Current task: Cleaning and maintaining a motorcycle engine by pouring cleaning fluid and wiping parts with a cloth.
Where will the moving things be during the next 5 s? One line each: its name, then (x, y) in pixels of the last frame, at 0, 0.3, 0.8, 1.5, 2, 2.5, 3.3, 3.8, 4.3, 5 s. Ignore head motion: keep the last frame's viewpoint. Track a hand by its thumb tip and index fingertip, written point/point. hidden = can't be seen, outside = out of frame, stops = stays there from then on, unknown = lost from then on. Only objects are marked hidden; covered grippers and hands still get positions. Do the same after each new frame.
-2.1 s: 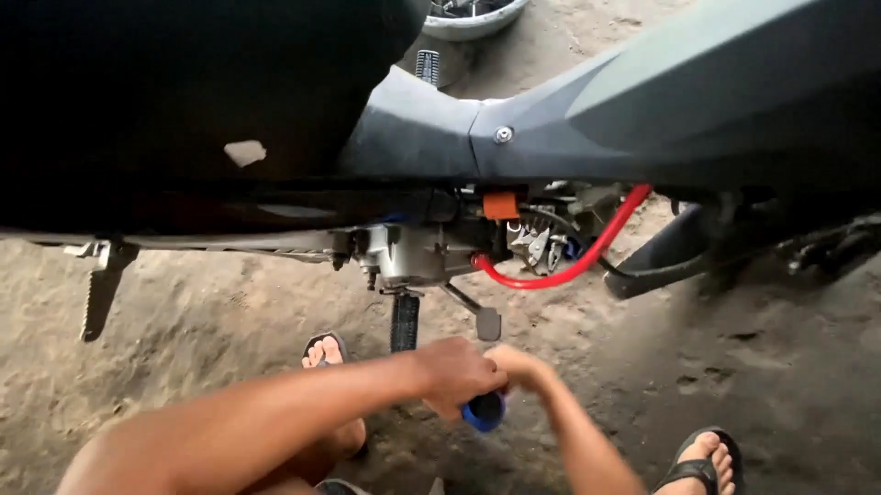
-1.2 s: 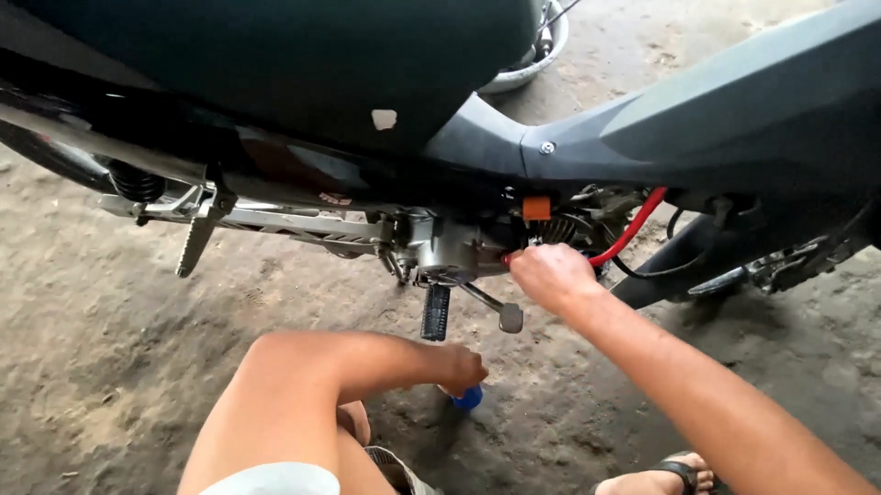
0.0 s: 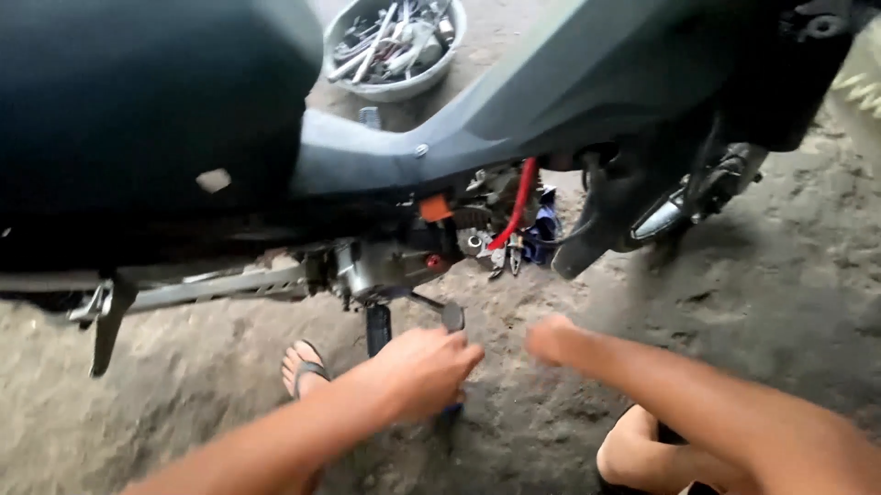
blue oil bottle: (456, 400) (447, 401) (452, 388) (436, 385) stops
metal pliers: hidden hidden hidden (484, 313) (444, 290) (443, 290) (454, 286) (460, 280) (466, 273) (467, 276)
red oil filler cap: (434, 261) (434, 261) (434, 261) (434, 261) (434, 261) (434, 261) (437, 264) (445, 263) (452, 263) (453, 268)
left hand: (450, 401)/(455, 369) (420, 406)/(436, 383) (428, 375)/(436, 352) (475, 362)/(469, 328) (434, 319)/(436, 334) (435, 329)/(434, 327) (477, 341)/(466, 340) (501, 324)/(490, 313) (512, 313)/(520, 292) (513, 319)/(520, 299)
right hand: (554, 357)/(549, 356) (519, 306)/(523, 307) (528, 277)/(529, 277) (493, 284)/(492, 283) (442, 305)/(450, 290) (424, 307)/(456, 276) (451, 305)/(460, 270) (456, 295)/(474, 280) (469, 297)/(479, 273) (464, 289)/(477, 275)

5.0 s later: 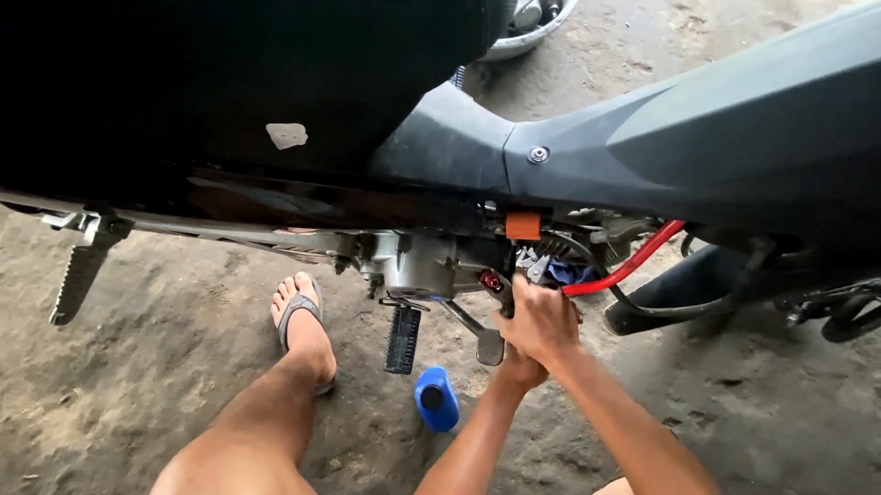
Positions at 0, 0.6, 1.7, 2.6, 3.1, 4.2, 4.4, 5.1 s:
metal pliers: (504, 294) (507, 292) (506, 297) (499, 293) (528, 313) (541, 399) stops
black spark plug cable: (688, 311) (688, 311) (688, 311) (688, 311) (688, 311) (688, 311) (688, 311) (679, 331)
left hand: (542, 353)/(552, 331) (541, 360)/(550, 334) (565, 363)/(569, 324) (459, 312)/(449, 311) (497, 280)/(507, 278) (487, 283)/(482, 281) (487, 289)/(485, 284) (494, 293)/(488, 286)
right hand: (501, 312)/(520, 302) (494, 311)/(520, 302) (505, 314)/(522, 306) (498, 306)/(515, 297) (514, 326)/(524, 300) (547, 332)/(551, 342) (714, 342)/(704, 343) (749, 283)/(769, 281)

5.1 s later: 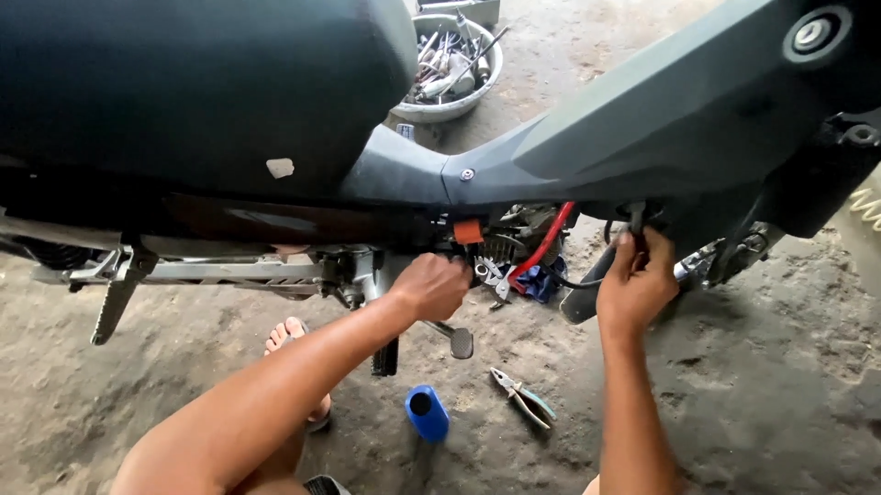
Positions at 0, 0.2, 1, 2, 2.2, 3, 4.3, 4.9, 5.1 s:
red rubber hose: (546, 242) (546, 242) (514, 257) (519, 256) (515, 255) (520, 250) (544, 251) stops
black spark plug cable: (589, 285) (588, 285) (520, 313) (514, 290) (508, 290) (512, 285) (486, 290) stops
left hand: (453, 290)/(447, 285) (454, 287)/(444, 290) (498, 291)/(498, 284) (496, 290)/(496, 296) (492, 295)/(492, 281) (491, 300)/(500, 304) (437, 284)/(444, 274) (444, 286)/(433, 293) (445, 285)/(443, 281)
right hand: (624, 235)/(638, 231) (634, 244)/(648, 238) (551, 268)/(555, 270) (532, 267)/(540, 270) (523, 264)/(532, 270) (528, 262)/(534, 267) (514, 294)/(513, 309) (493, 325)/(496, 328) (489, 326)/(490, 328)

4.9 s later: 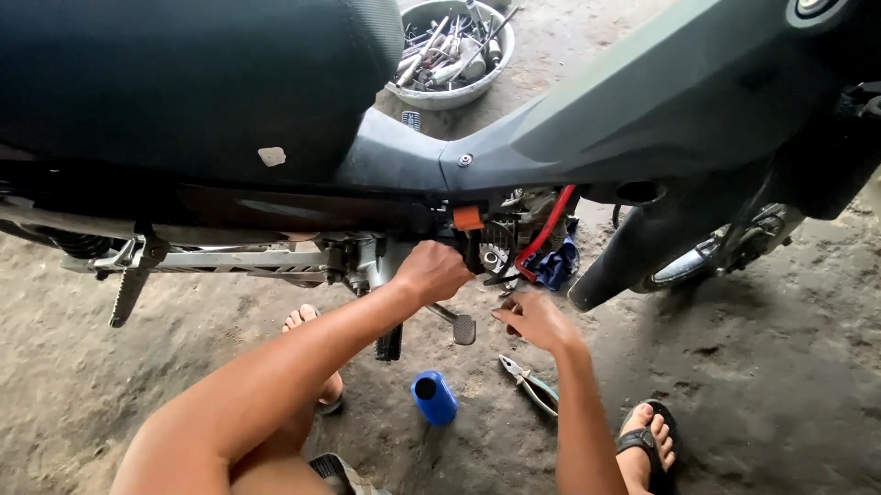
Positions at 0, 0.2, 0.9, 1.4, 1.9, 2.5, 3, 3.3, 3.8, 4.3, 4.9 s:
blue oil bottle: (434, 397) (434, 397) (434, 397) (434, 397) (443, 402) (470, 410) (489, 311) (472, 344) (488, 314) (503, 303) (491, 313)
red oil filler cap: hidden hidden hidden (501, 293) (507, 323) (518, 368) stops
black bottle cap: (425, 388) (425, 388) (425, 388) (425, 388) hidden hidden (489, 253) (469, 271) (476, 266) (486, 265) hidden
left hand: (453, 273)/(442, 281) (454, 272)/(453, 268) (484, 264)/(468, 271) (474, 286)/(478, 275) (444, 380)/(444, 374) (459, 404)/(456, 375) (503, 272)/(471, 250) (500, 316)/(499, 310) (513, 275)/(498, 262) (472, 293)/(504, 247) (472, 305)/(467, 274)
right hand: (503, 312)/(506, 315) (498, 313)/(500, 315) (487, 269)/(476, 269) (487, 295)/(502, 274) (530, 373)/(538, 370) (508, 351)/(497, 326) (480, 338)/(507, 274) (473, 349)/(482, 301) (464, 318)/(509, 277) (484, 316)/(522, 279) (461, 329)/(497, 289)

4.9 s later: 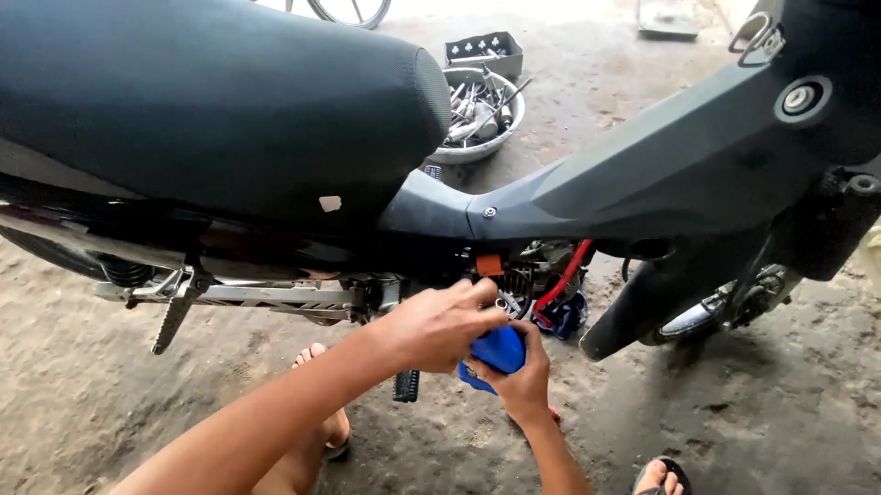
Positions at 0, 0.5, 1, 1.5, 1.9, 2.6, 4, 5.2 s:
foil bottle seal: hidden hidden (481, 317) (480, 323) (479, 326) (473, 329) (470, 332) (434, 324)
left hand: (486, 343)/(481, 313) (473, 338)/(487, 320) (465, 315)/(463, 312) (465, 316)/(463, 319) (470, 317)/(464, 318) (475, 321)/(474, 317) (481, 338)/(472, 327) (441, 318)/(438, 321)
right hand: (470, 367)/(505, 329) (467, 365)/(501, 323) (468, 366)/(502, 321) (469, 366)/(494, 324) (471, 373)/(494, 325) (472, 375)/(493, 325) (467, 372)/(489, 327) (471, 373)/(486, 327)

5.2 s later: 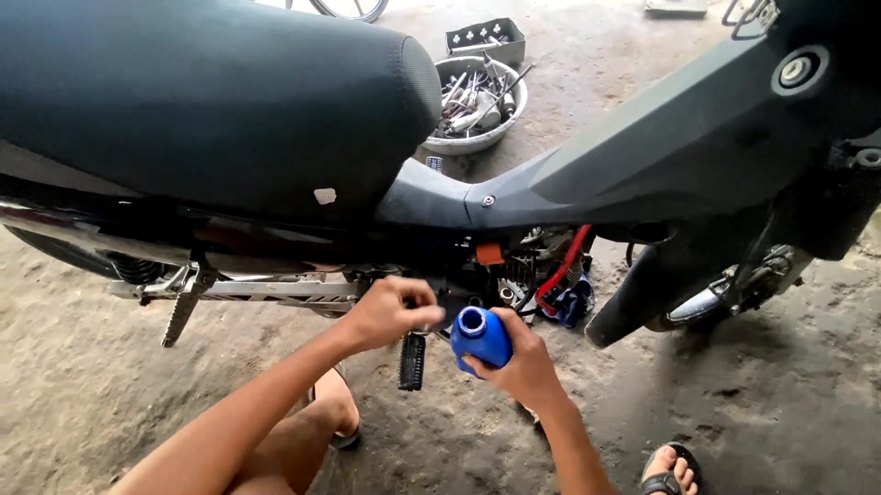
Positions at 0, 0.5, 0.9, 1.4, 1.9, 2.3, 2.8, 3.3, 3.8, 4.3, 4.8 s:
blue oil bottle: (480, 342) (479, 343) (480, 347) (495, 346) (554, 328) (529, 339) (518, 331) stops
foil bottle seal: (438, 316) (449, 461) stops
left hand: (439, 308)/(436, 312) (468, 314)/(460, 310) (464, 316)/(464, 307) (480, 310)/(480, 306) (501, 373)/(516, 354) (497, 375)/(493, 324) (492, 373)/(482, 322) stops
right hand: (471, 363)/(486, 317) (469, 363)/(486, 314) (467, 368)/(484, 319) (480, 370)/(501, 323) (532, 351)/(561, 301) (522, 362)/(538, 313) (512, 353)/(529, 305) (511, 351)/(528, 302) (511, 351)/(529, 301) (514, 351)/(529, 301) (519, 353)/(527, 298)

